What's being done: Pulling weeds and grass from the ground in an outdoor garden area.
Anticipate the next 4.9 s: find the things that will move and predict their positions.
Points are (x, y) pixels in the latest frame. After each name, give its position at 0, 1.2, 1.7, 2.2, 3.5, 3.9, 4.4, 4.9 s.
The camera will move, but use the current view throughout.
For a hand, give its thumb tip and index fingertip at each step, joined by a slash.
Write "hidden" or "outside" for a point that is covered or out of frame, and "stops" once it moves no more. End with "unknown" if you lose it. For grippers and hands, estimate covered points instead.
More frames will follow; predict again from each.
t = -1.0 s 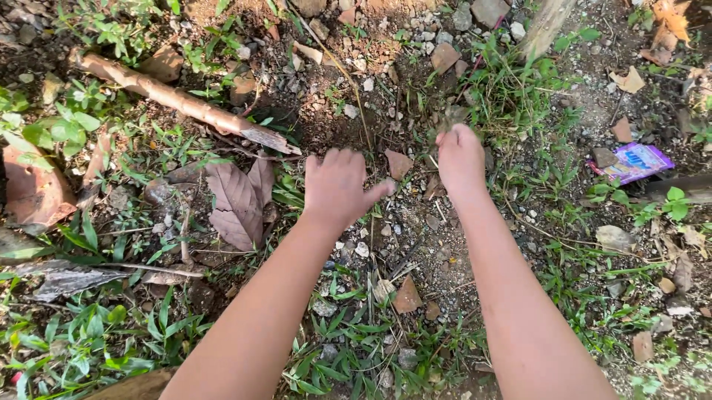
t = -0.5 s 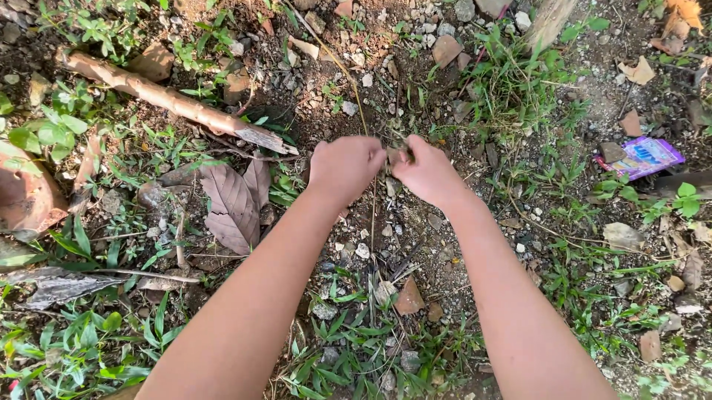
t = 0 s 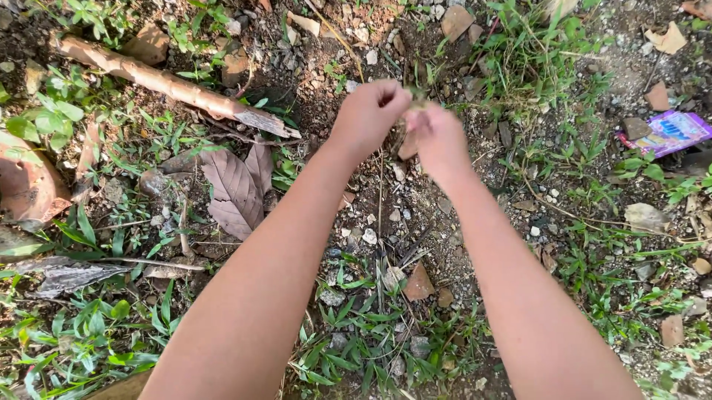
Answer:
small bunch of green weeds: (415, 102) (431, 55) (433, 55) (315, 167) (461, 106) (457, 105) (405, 100) (419, 56)
left hand: (406, 101)/(398, 118) (367, 131)/(366, 127) (394, 27)/(394, 7) (299, 27)/(295, 21) (422, 116)/(415, 107) (393, 80)/(384, 80) (390, 89)/(386, 88) (399, 50)/(391, 54)
right hand: (410, 120)/(406, 130) (422, 95)/(416, 106) (437, 95)/(422, 90) (347, 189)/(335, 178) (455, 109)/(440, 112) (441, 110)/(437, 110) (401, 108)/(411, 108) (420, 75)/(422, 77)

